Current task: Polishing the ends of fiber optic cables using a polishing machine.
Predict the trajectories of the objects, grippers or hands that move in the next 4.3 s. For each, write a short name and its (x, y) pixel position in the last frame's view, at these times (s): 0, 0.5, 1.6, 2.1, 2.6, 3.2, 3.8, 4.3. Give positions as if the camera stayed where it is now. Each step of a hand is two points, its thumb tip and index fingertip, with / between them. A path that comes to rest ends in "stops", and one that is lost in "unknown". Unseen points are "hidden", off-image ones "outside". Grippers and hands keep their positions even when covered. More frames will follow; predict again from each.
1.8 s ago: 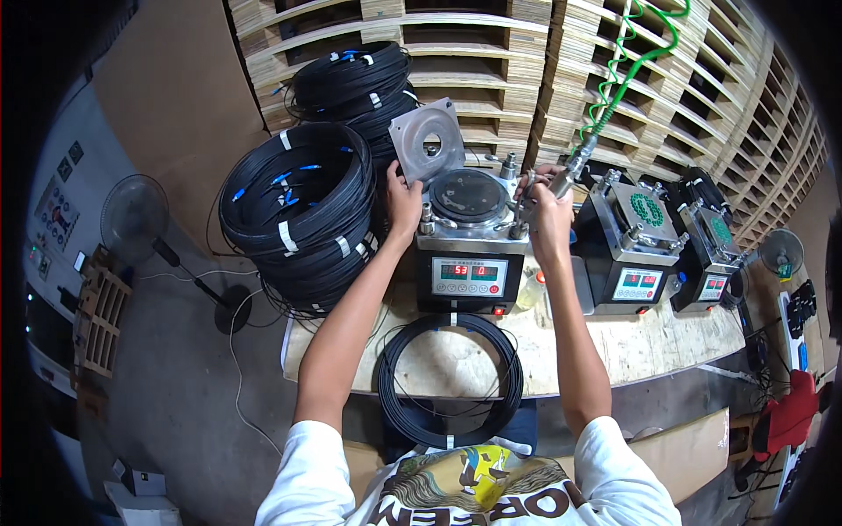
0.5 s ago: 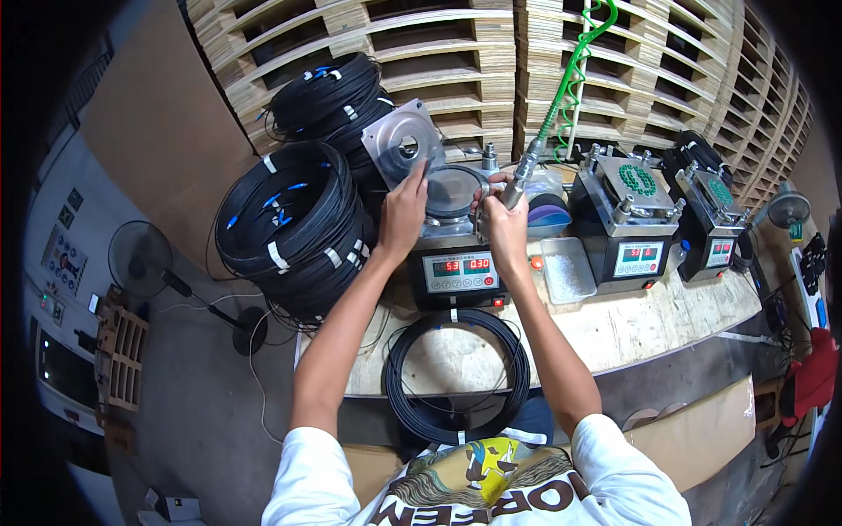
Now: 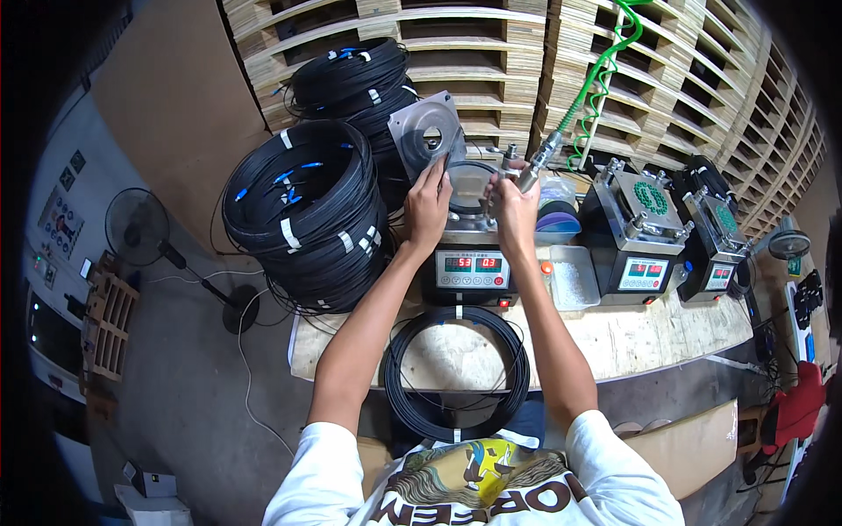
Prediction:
metal air blow gun with green hose: (524, 179) (509, 179) (611, 174) (648, 136) stops
round gray polishing film: (447, 151) (429, 145) (473, 187) stops
small bottle with orange cap: (546, 272) (546, 272) (546, 272) (546, 272) (546, 272) (546, 272) (554, 174) (482, 186)
left hand: (450, 174)/(447, 154) (447, 174)/(444, 155) (465, 208)/(475, 192) (412, 168)/(410, 163) (398, 179)/(383, 165) (408, 165)/(415, 168) (418, 169)/(421, 175) (422, 167)/(425, 178)
right hand: (505, 178)/(516, 164) (495, 174)/(505, 161) (594, 176)/(595, 157) (635, 132)/(631, 135) (649, 130)/(658, 133) (556, 272)/(562, 246) (548, 193)/(556, 167) (508, 200)/(497, 170)

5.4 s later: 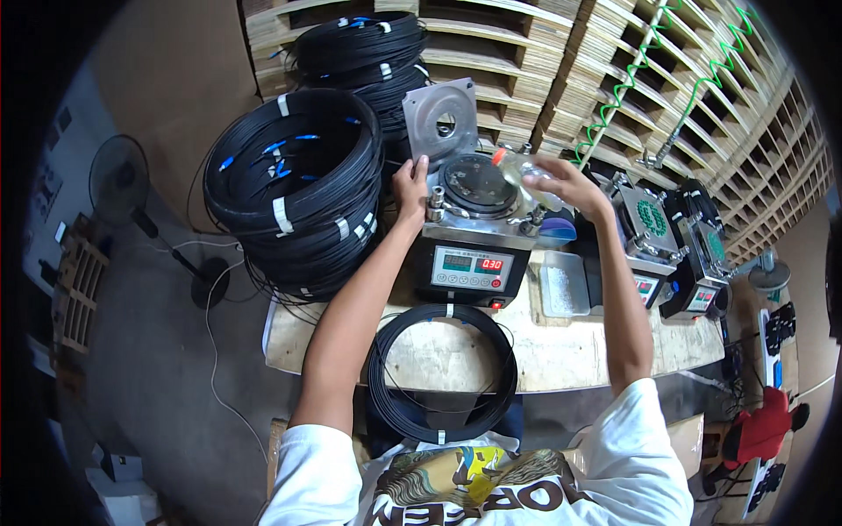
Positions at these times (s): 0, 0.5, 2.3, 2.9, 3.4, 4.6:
square metal polishing fixture with blue ring: (442, 122) (433, 114) (500, 131) (482, 162) (479, 168) (483, 172)
small bottle with orange cap: (524, 174) (549, 256) (531, 277) stops
left hand: (430, 155)/(429, 166) (415, 152)/(418, 161) (462, 144)/(449, 111) (442, 158)/(436, 142) (443, 166)/(436, 152) (409, 305)/(402, 284)
right hand: (533, 183)/(534, 163) (541, 260)/(561, 237) (546, 126)/(553, 105) (521, 168)/(525, 152) (513, 176)/(522, 161) (505, 312)/(508, 307)

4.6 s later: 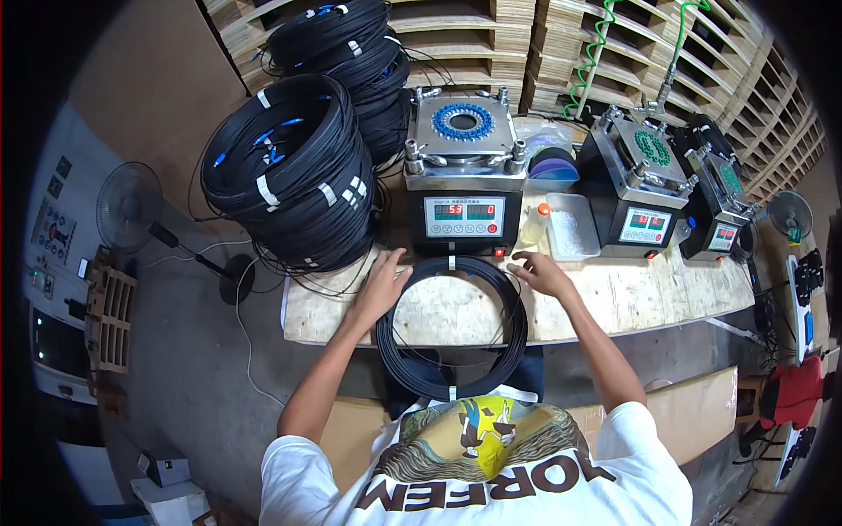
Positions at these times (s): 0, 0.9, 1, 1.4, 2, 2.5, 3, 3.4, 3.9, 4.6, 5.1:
black fiber cable coil with blue connectors: (451, 327) (453, 343) (452, 347) (452, 342) (457, 335) (464, 335) (470, 330) (473, 335) (507, 323) (507, 323) (487, 315)
left hand: (412, 264)/(404, 245) (402, 280)/(405, 286) (401, 284)/(407, 293) (386, 272)/(394, 275) (486, 241)/(494, 226) (493, 228)/(511, 239) (502, 244)/(513, 235) (499, 248)/(509, 245) (484, 252)/(493, 254) (489, 261)/(496, 262) (495, 262)/(502, 261)
right hand: (512, 262)/(516, 258) (506, 279)/(502, 286) (507, 284)/(502, 290) (518, 270)/(517, 271) (517, 246)/(505, 247) (496, 260)/(494, 259) (496, 270)/(491, 265) (491, 275)/(487, 275) (567, 236)/(564, 232) (570, 244)/(566, 237) (567, 236)/(564, 232)

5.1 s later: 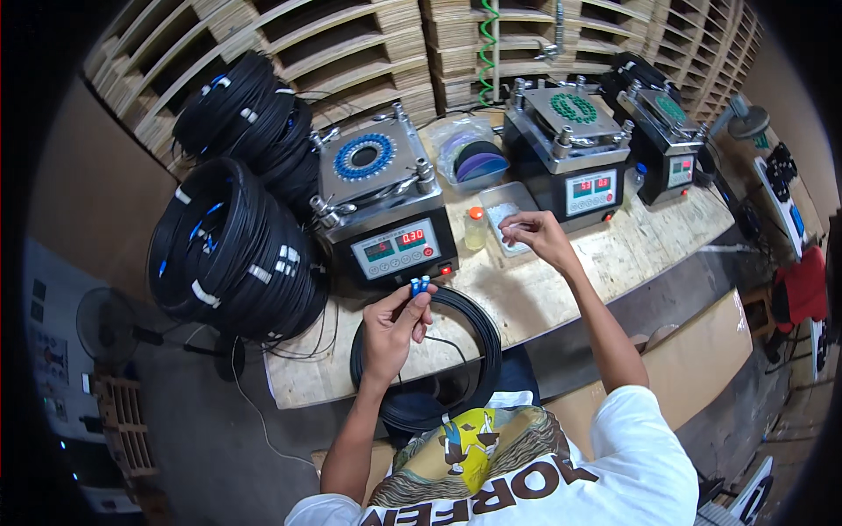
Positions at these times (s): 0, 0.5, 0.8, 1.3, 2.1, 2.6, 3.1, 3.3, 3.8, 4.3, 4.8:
left hand: (428, 295)/(438, 289) (450, 297)/(458, 286) (450, 299)/(458, 284) (452, 296)/(461, 285) (442, 300)/(451, 295) (437, 299)/(447, 293) unknown
right hand: (509, 232)/(505, 228) (469, 270)/(461, 260) (465, 273)/(459, 261) (468, 280)/(457, 267) (524, 225)/(517, 220) (521, 225)/(518, 219) (524, 222)/(524, 203) (522, 221)/(520, 206) (492, 230)/(488, 224) (465, 267)/(460, 261) (461, 275)/(457, 269)

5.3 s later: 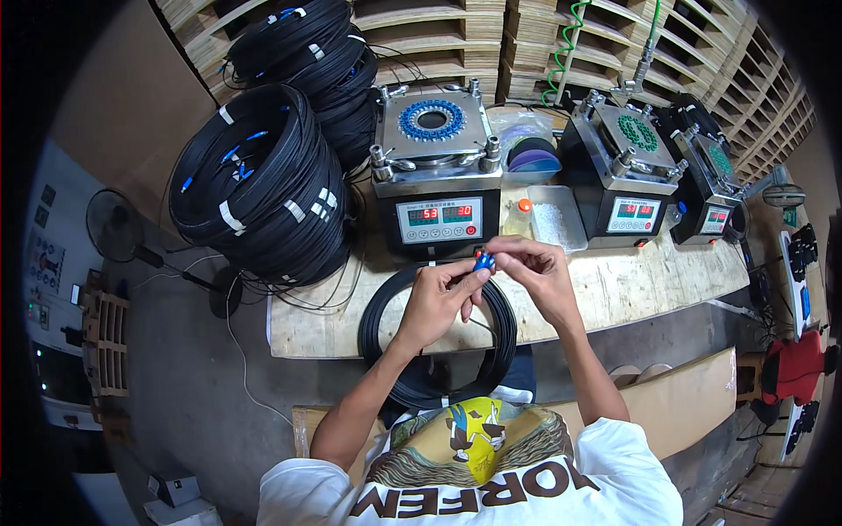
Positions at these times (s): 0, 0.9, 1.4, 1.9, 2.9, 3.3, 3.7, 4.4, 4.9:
black fiber cable coil with blue connectors: (438, 335) (439, 335) (441, 335) (441, 339) (433, 337) (434, 337) (423, 334) (214, 165) (245, 153)
left hand: (489, 271)/(498, 273) (359, 278)/(362, 263) (380, 282)/(377, 279) (400, 302)/(389, 283) (393, 313)/(379, 279) (393, 303)/(377, 283) (375, 296)/(359, 276) (176, 125)/(174, 122) (208, 131)/(205, 123)
right hand: (503, 258)/(494, 246) (526, 276)/(519, 267) (517, 284)/(508, 271) (513, 287)/(498, 274) (474, 299)/(478, 268) (474, 292)/(483, 270) (461, 278)/(473, 262) (262, 70)/(277, 49) (276, 89)/(287, 69)

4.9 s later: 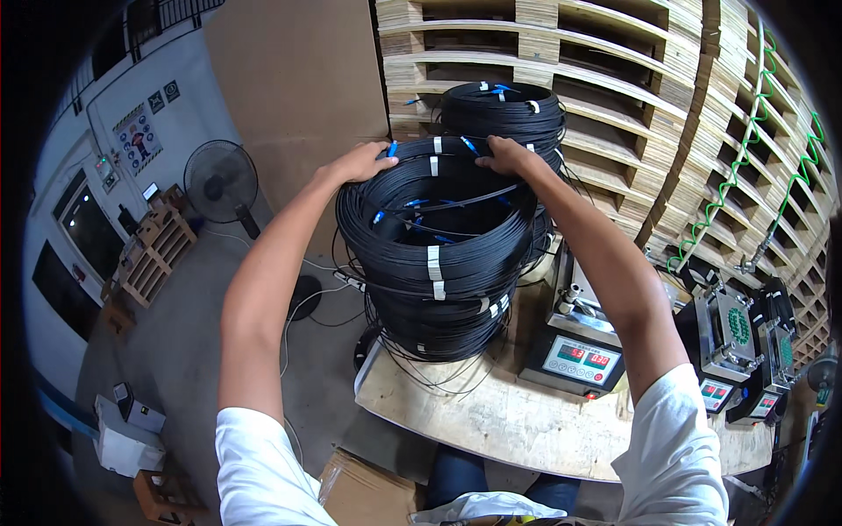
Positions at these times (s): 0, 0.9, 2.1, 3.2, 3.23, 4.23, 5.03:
left hand: (398, 164)/(393, 151) (396, 184)/(391, 170) (470, 157)/(477, 140) (790, 411)/(786, 411) (791, 411)/(786, 411) (774, 399)/(768, 403) (800, 417)/(797, 419)
right hand: (477, 164)/(489, 149) (484, 175)/(493, 158) (551, 176)/(545, 149) (781, 450)/(779, 444) (780, 447)/(779, 442) (769, 416)/(771, 407) (796, 450)/(788, 444)

